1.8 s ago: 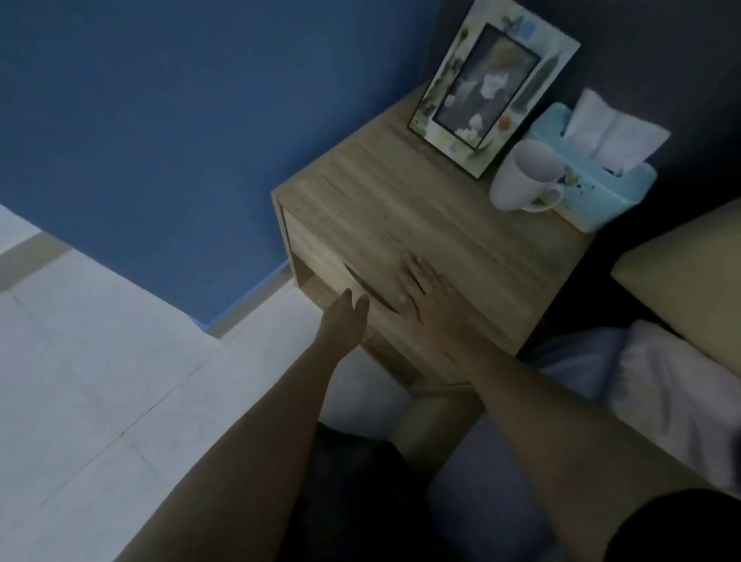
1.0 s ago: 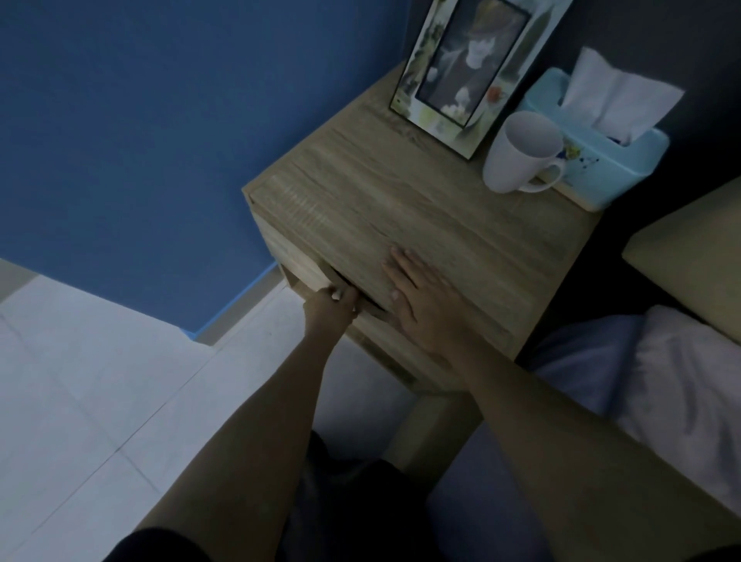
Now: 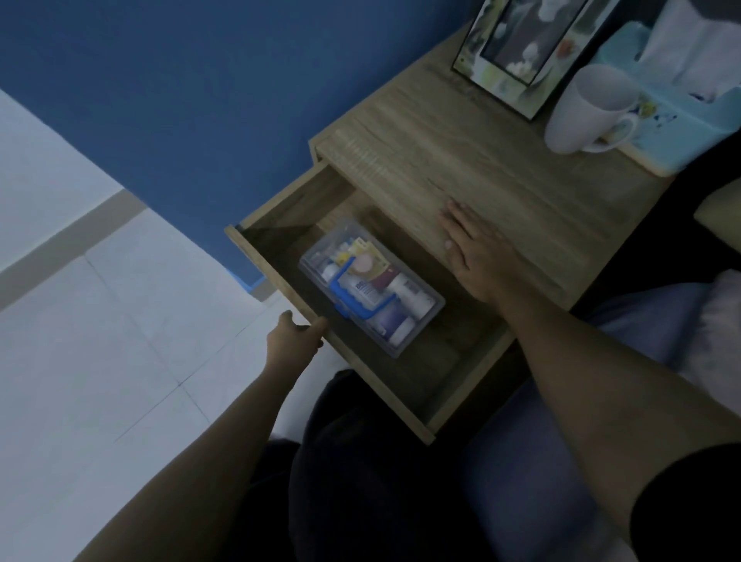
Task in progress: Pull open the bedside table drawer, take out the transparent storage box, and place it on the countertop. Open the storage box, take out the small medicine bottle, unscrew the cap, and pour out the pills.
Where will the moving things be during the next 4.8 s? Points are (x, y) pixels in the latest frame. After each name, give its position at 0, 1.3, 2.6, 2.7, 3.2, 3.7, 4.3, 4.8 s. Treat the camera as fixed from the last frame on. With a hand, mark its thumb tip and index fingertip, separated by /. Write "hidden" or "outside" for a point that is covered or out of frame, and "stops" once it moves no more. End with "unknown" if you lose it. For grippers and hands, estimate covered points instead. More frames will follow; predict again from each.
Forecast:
clear storage box with blue handle: (370, 287) (362, 277) (453, 102) (454, 98) (456, 103) (454, 105) (454, 104) (451, 113)
left hand: (324, 317)/(293, 313) (324, 242)/(311, 247) (391, 99)/(359, 87) (382, 109)/(354, 117) (440, 141)/(448, 167) (390, 157)/(347, 117) (381, 144)/(359, 108) (381, 146)/(358, 109)
right hand: (449, 237)/(443, 207) (378, 310)/(431, 300) (509, 106)/(527, 94) (500, 103)/(525, 75) (473, 128)/(479, 93) (478, 155)/(478, 85) outside (510, 57)/(522, 22)

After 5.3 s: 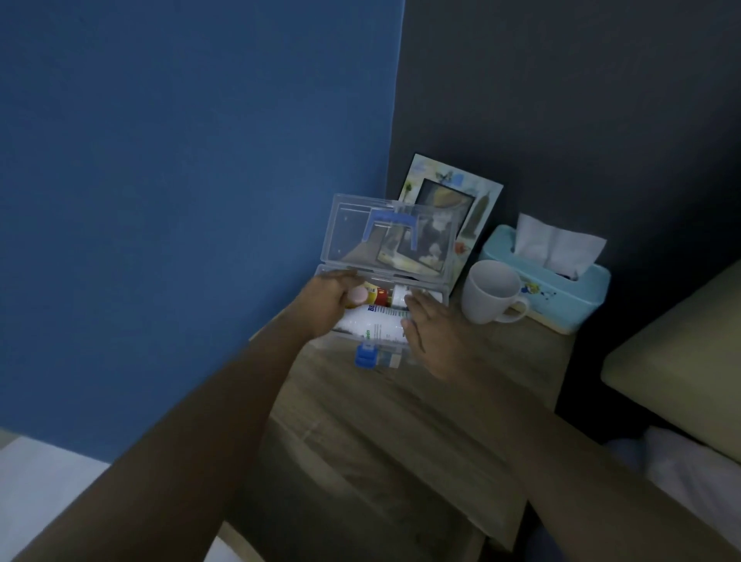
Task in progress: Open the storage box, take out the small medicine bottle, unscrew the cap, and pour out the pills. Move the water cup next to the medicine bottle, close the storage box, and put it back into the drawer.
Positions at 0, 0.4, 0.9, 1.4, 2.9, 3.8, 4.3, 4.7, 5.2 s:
small pink bottle cap: (358, 295) (357, 287) (355, 274) (433, 374) (496, 404) (444, 426) (442, 419) stops
small clear medicine bottle: hidden hidden (356, 281) (449, 384) (518, 416) (481, 433) (470, 423) stops
left hand: (348, 294)/(358, 278) (358, 295)/(358, 289) (362, 283)/(358, 267) (444, 395)/(447, 365) (518, 390)/(479, 395) (459, 435)/(437, 419) (449, 432)/(431, 393) (435, 437)/(428, 387) (424, 430)/(409, 389)
right hand: (404, 318)/(408, 294) (405, 315)/(408, 292) (403, 312)/(408, 281) (443, 429)/(447, 353) (495, 421)/(502, 360) (467, 449)/(476, 424) (464, 438)/(475, 413) (463, 441)/(477, 410) (540, 334)/(532, 333)

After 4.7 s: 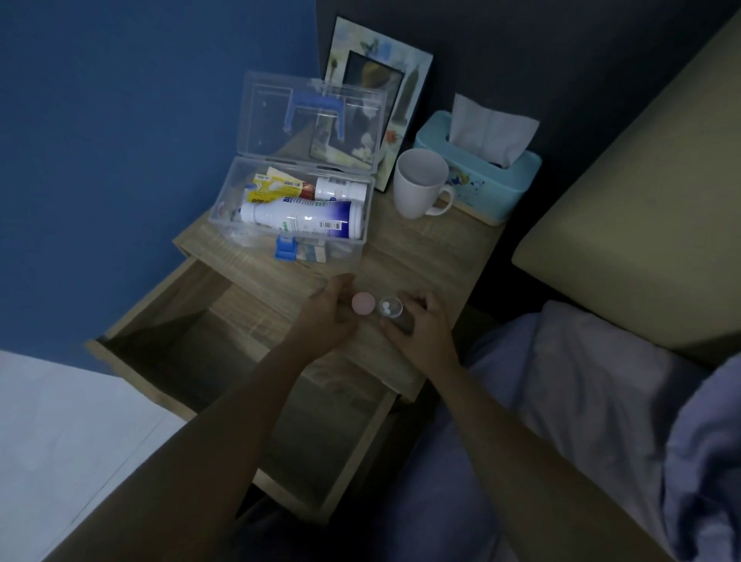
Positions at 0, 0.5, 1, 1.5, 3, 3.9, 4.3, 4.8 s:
white mug: (420, 183) (420, 183) (419, 182) (413, 222) (409, 243) stops
left hand: (355, 319)/(351, 276) (346, 314)/(335, 280) (346, 313)/(337, 279) (345, 313)/(335, 280) (222, 194)/(205, 198) (176, 175)/(221, 200) (228, 196)/(226, 206) (204, 225)/(209, 231)
right hand: (382, 322)/(400, 296) (459, 221)/(456, 222) (456, 180)/(437, 187) (447, 234)/(438, 239) (364, 127)/(384, 140) (345, 132)/(357, 146) (330, 212)/(338, 177) (308, 224)/(302, 184)

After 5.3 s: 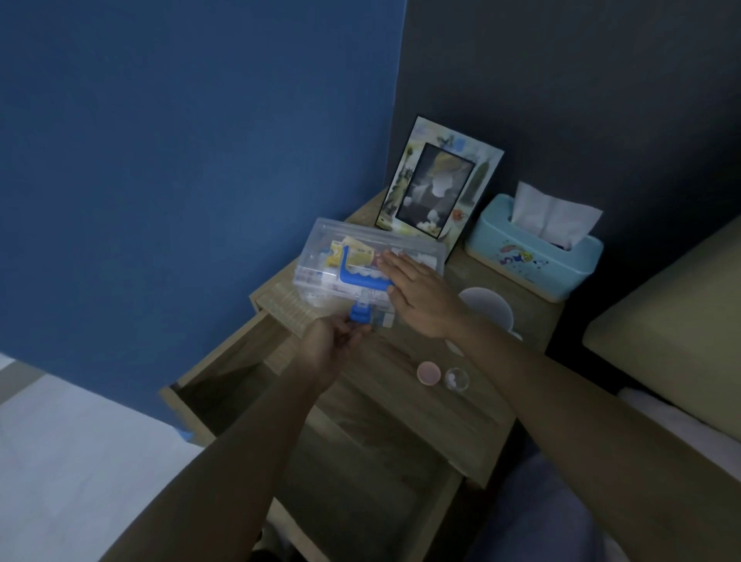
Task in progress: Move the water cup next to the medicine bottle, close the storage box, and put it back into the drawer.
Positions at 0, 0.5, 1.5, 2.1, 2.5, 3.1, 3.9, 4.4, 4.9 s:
clear storage box with blue handle: (368, 272) (368, 272) (368, 273) (369, 273) (351, 259) (291, 384) (314, 428) (321, 427) (304, 427)
left hand: (350, 330)/(364, 313) (356, 298)/(359, 312) (286, 301)/(284, 297) (311, 254)/(294, 272) (283, 237)/(281, 263) (176, 335)/(186, 349) (273, 398)/(255, 402) (281, 392)/(262, 395) (245, 371)/(235, 379)
right hand: (390, 284)/(380, 257) (372, 292)/(379, 263) (369, 296)/(381, 260) (373, 261)/(421, 235) (359, 241)/(418, 215) (318, 422)/(416, 360) (312, 472)/(389, 441) (322, 466)/(389, 435) (316, 444)/(357, 419)

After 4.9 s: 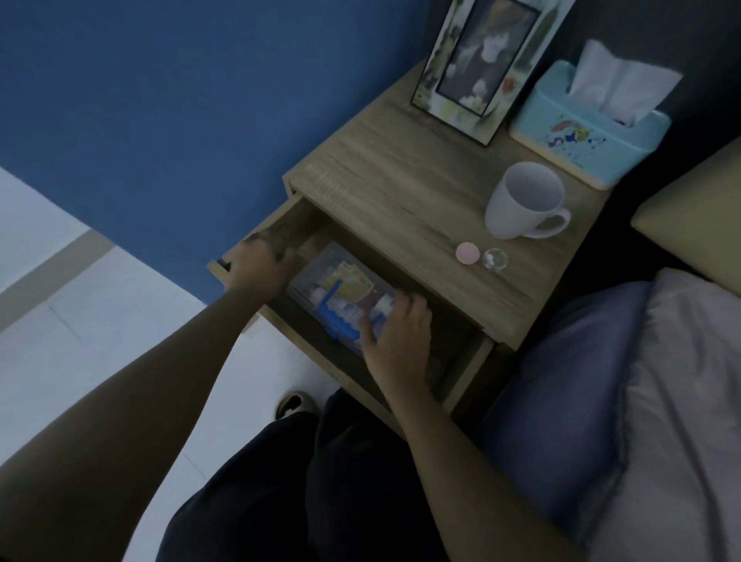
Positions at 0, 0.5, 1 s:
wooden drawer: (353, 315) (351, 319) (362, 294)
left hand: (290, 245)/(279, 254) (236, 287)/(254, 297) (289, 235)/(303, 244)
right hand: (362, 309)/(398, 291) (374, 286)/(402, 240) (375, 286)/(400, 241)

